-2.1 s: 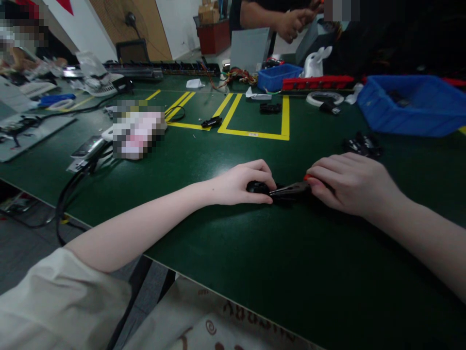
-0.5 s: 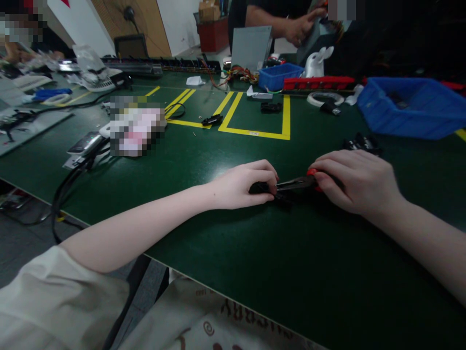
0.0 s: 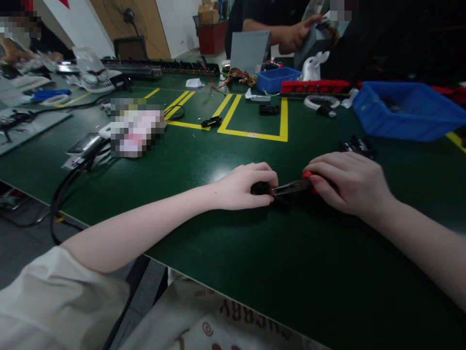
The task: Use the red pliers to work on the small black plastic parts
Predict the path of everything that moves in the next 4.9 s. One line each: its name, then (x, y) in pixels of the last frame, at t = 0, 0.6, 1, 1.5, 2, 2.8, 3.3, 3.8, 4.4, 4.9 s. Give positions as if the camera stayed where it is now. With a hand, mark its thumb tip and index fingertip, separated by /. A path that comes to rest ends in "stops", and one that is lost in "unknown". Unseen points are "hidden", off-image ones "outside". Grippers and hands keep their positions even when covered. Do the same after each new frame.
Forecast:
red-handled needle-nose pliers: (306, 183) (305, 186) (307, 184) (302, 187) (301, 189) (302, 190) (300, 190) (306, 185) (310, 177) (323, 170)
black plastic part with white label: (267, 191) (264, 188) (265, 187) (265, 190) (266, 191) (265, 191) (265, 191) (265, 192) (266, 189) (288, 189)
left hand: (273, 198)/(272, 197) (274, 197)/(271, 196) (273, 198)/(277, 189) (269, 205)/(275, 186) (271, 206)/(273, 185) (270, 206)/(273, 186) (270, 206)/(273, 185) (268, 204)/(272, 184) (274, 198)/(273, 191) (288, 173)/(287, 193)
right hand: (310, 177)/(303, 175) (306, 180)/(303, 180) (309, 176)/(306, 180) (304, 177)/(300, 184) (302, 178)/(301, 184) (303, 179)/(301, 185) (300, 181)/(301, 185) (306, 176)/(306, 177) (304, 177)/(295, 170) (298, 181)/(282, 184)

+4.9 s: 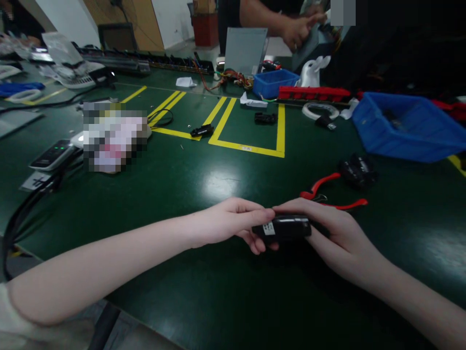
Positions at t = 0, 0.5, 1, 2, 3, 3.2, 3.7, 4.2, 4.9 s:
black plastic part with white label: (282, 227) (268, 198) (262, 185) (261, 173) (256, 208) (255, 212) (254, 213) (254, 214) (249, 215)
left hand: (283, 211)/(280, 231) (264, 191)/(275, 205) (255, 185)/(275, 189) (255, 171)/(269, 181) (261, 218)/(267, 204) (262, 221)/(265, 213) (262, 223)/(261, 219) (260, 225)/(259, 225) (256, 220)/(258, 224)
right hand: (293, 218)/(276, 218) (285, 221)/(268, 210) (288, 212)/(282, 204) (259, 214)/(243, 215) (280, 210)/(267, 207) (278, 211)/(265, 213) (274, 212)/(262, 215) (274, 216)/(261, 222) (271, 217)/(260, 225)

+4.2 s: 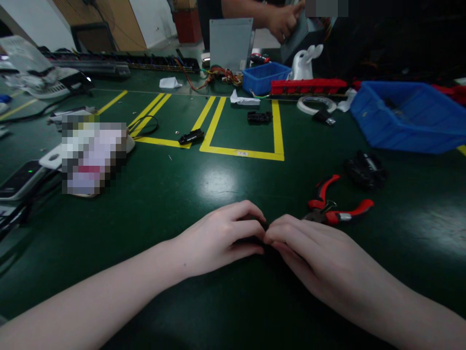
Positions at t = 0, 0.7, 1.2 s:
left hand: (265, 250)/(263, 248) (260, 242)/(262, 248) (260, 240)/(263, 243)

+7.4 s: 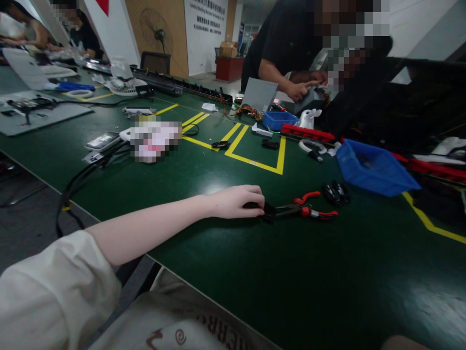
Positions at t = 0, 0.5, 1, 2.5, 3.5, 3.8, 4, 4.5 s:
red-handled needle-nose pliers: (304, 207) (304, 207) (304, 207) (311, 215) (305, 213) (307, 213) (305, 217) (301, 220)
left hand: (263, 213)/(261, 214) (263, 213)/(261, 215) (259, 214)/(261, 213) (261, 210)/(263, 208) (265, 213)/(268, 209) (272, 217)/(276, 213) (268, 222)/(272, 216) (267, 225)/(271, 215)

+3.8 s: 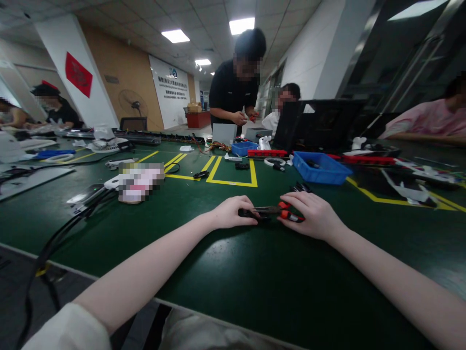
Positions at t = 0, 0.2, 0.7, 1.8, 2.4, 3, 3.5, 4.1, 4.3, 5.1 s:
left hand: (256, 223)/(259, 218) (254, 228)/(256, 222) (254, 231)/(255, 222) (253, 227)/(251, 222) stops
right hand: (281, 216)/(278, 200) (281, 218)/(278, 205) (279, 225)/(278, 213) (280, 224)/(279, 211) (278, 224)/(282, 214) (278, 226)/(281, 215) (280, 223)/(282, 212) (281, 223)/(282, 212) (282, 223)/(283, 211) (283, 221)/(283, 208)

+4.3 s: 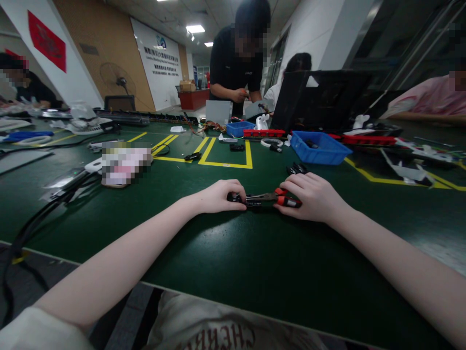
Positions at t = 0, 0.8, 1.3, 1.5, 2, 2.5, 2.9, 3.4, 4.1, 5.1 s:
left hand: (246, 208)/(244, 204) (245, 202)/(245, 204) (245, 203)/(245, 204) (245, 204)/(245, 204) (244, 208)/(248, 203) (244, 204)/(247, 202) (244, 201)/(247, 200) (246, 204)/(247, 201) (246, 206)/(246, 202) (247, 196)/(244, 193)

